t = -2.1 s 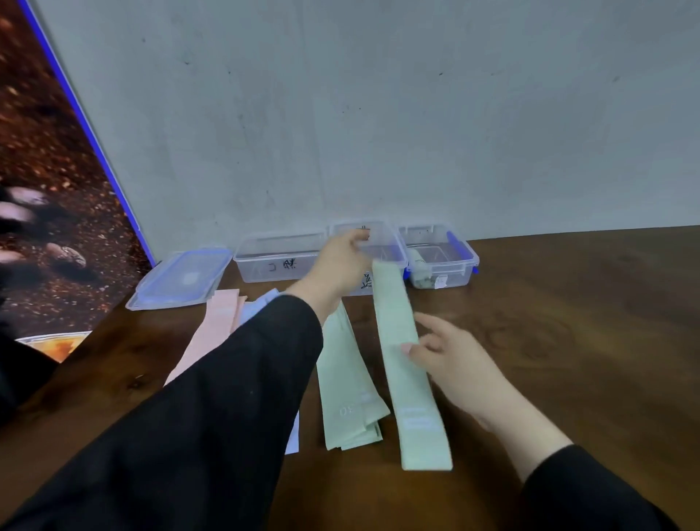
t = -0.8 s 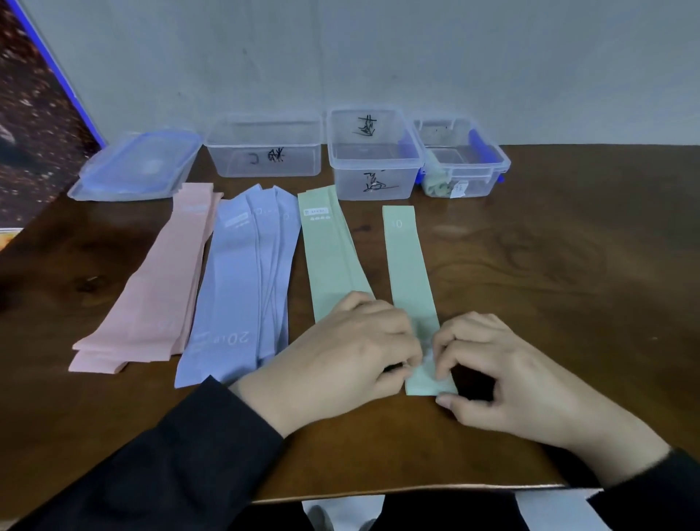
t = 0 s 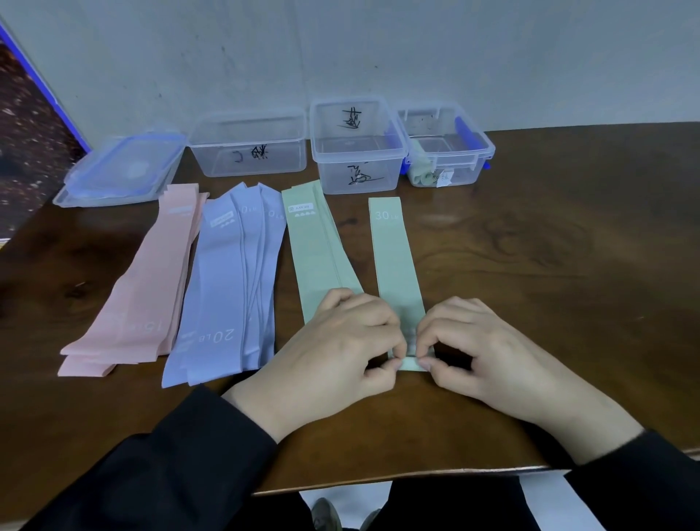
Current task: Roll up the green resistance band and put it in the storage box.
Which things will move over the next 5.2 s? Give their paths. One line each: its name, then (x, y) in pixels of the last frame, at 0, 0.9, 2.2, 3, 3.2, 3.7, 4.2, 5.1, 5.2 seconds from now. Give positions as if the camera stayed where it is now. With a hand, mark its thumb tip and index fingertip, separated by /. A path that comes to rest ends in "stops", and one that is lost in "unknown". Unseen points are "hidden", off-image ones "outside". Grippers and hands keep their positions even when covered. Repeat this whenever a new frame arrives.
green resistance band: (398, 285) (398, 280) (393, 273) (400, 274) (399, 277) (401, 281) (404, 286) (411, 290) (411, 290)
left hand: (399, 356)/(398, 361) (400, 344)/(395, 353) (399, 335)/(393, 329) (395, 324)/(395, 327) (398, 333)/(394, 323) (397, 331)/(392, 318) (394, 329)/(392, 321) (395, 320)/(397, 307) (401, 327)/(397, 304)
right hand: (420, 365)/(421, 365) (421, 354)/(421, 357) (417, 334)/(405, 334) (416, 340)/(407, 326) (415, 334)/(403, 326) (416, 331)/(408, 324) (416, 334)/(406, 322) (418, 339)/(418, 327) (417, 336)/(415, 325)

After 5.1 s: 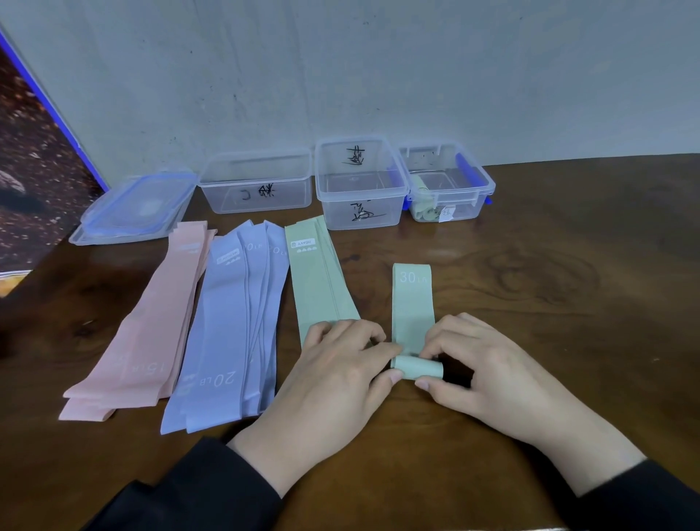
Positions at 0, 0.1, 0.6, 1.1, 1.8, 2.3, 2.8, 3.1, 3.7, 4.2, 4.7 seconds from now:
left hand: (398, 364)/(400, 348) (404, 371)/(400, 344) (402, 372)/(396, 350) (384, 321)/(426, 310) (419, 371)/(406, 361) (412, 359)/(409, 341) (413, 352)/(405, 335) (412, 345)/(408, 328) stops
right hand: (421, 384)/(421, 370) (420, 381)/(418, 368) (420, 377)/(414, 364) (419, 383)/(416, 367) (427, 374)/(420, 356) (423, 361)/(415, 340) (425, 355)/(419, 343) (425, 362)/(419, 341) (427, 353)/(418, 335) (426, 355)/(418, 328) (425, 363)/(417, 332)

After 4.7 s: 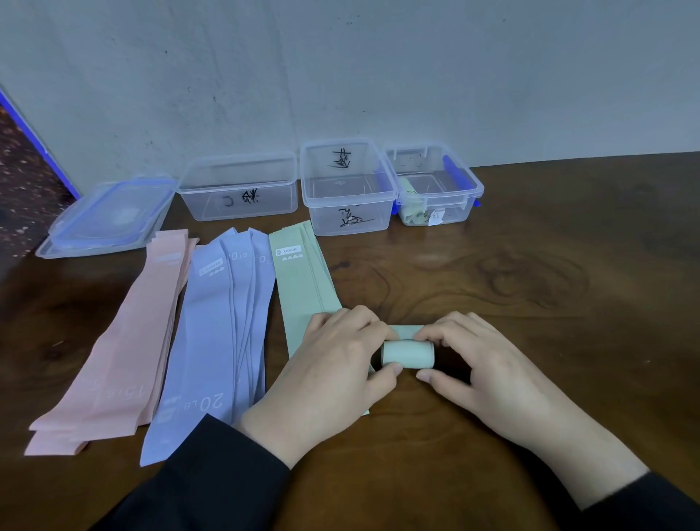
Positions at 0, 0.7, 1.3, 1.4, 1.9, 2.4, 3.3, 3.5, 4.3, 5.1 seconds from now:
green resistance band: (408, 351) (408, 339) (404, 322) (405, 319) (427, 292) (446, 267) (411, 152) (408, 159) (400, 177) (397, 173)
left hand: (403, 357)/(400, 333) (413, 332)/(402, 320) (405, 335)/(392, 313) (406, 328)/(398, 305) (427, 284)/(425, 272) (442, 249)/(449, 234) (405, 193)/(406, 197) (401, 204)/(403, 202) (403, 201)/(403, 200) (400, 173)/(402, 180)
right hand: (421, 375)/(411, 342) (417, 345)/(402, 327) (406, 338)/(396, 311) (406, 333)/(398, 310) (433, 298)/(426, 286) (456, 270)/(435, 269) (416, 153)/(429, 159) (418, 161)/(429, 163) (390, 166)/(403, 172) (424, 107)/(410, 125)

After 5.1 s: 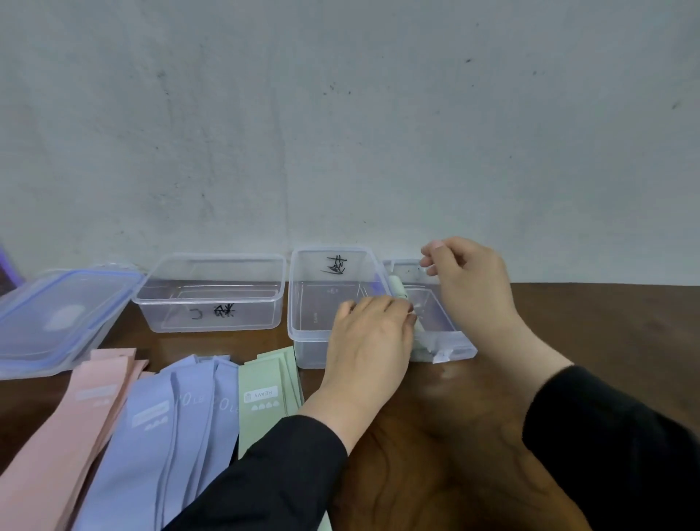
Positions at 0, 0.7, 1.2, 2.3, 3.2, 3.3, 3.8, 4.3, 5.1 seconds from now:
green resistance band: (262, 414) (262, 414) (307, 475) (399, 434) (403, 437) (403, 440) (401, 428) (399, 406) (410, 419)
left hand: (407, 310)/(407, 314) (253, 473)/(258, 455) (253, 472)/(270, 447) outside outside outside outside (454, 486)/(455, 504) outside
right hand: (438, 241)/(421, 257) (276, 487)/(289, 444) (272, 502)/(283, 471) (420, 466)/(417, 447) outside/(443, 455) outside/(430, 485) outside (451, 510)/(431, 466) (459, 435)/(449, 419)

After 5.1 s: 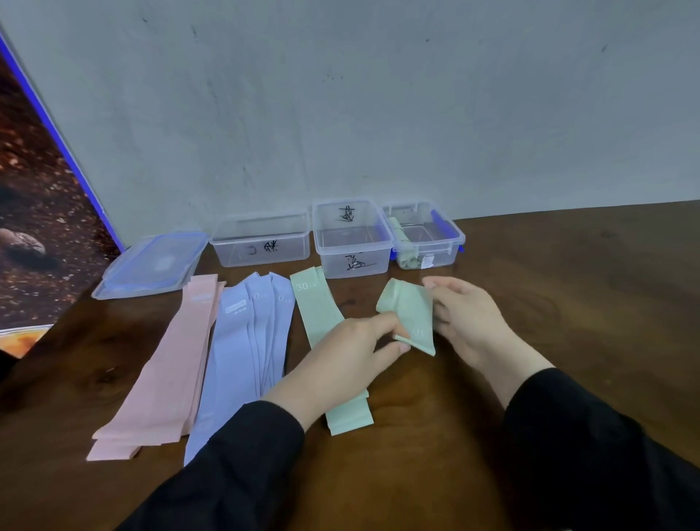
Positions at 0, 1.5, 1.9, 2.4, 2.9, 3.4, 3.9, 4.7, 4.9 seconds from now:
green resistance band: (410, 314) (408, 338) stops
left hand: (410, 343)/(410, 343) (406, 411)/(404, 408) (405, 399)/(403, 406) (403, 392)/(399, 401) (404, 390)/(405, 392) (412, 401)/(406, 400) (414, 398)/(395, 403) (413, 384)/(407, 389) (409, 381)/(405, 385)
right hand: (427, 287)/(422, 282) (424, 423)/(426, 414) (424, 409)/(424, 409) (426, 400)/(423, 403) (423, 405)/(418, 400) (425, 401)/(419, 403) (423, 401)/(420, 407) (425, 396)/(416, 392) (424, 392)/(414, 390)

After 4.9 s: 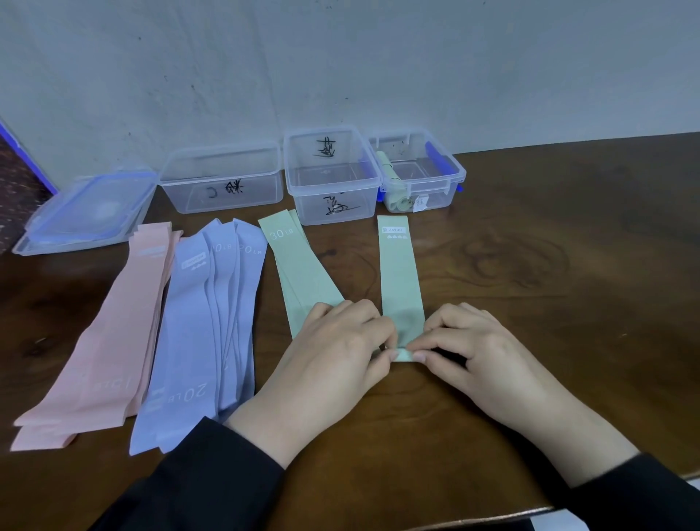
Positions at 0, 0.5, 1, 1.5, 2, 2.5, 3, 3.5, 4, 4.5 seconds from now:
green resistance band: (400, 293) (404, 296) (406, 294) (405, 297) (406, 301) (405, 304) (406, 308) (406, 311) (406, 314) (407, 318)
left hand: (399, 346)/(394, 349) (396, 349)/(394, 341) (394, 335)/(397, 332) (393, 340)/(394, 333) (399, 345)/(397, 328) (399, 343)/(399, 327) (396, 342)/(395, 325) (394, 337)/(396, 323) stops
right hand: (415, 357)/(403, 353) (415, 357)/(405, 349) (417, 359)/(408, 341) (419, 354)/(410, 336) stops

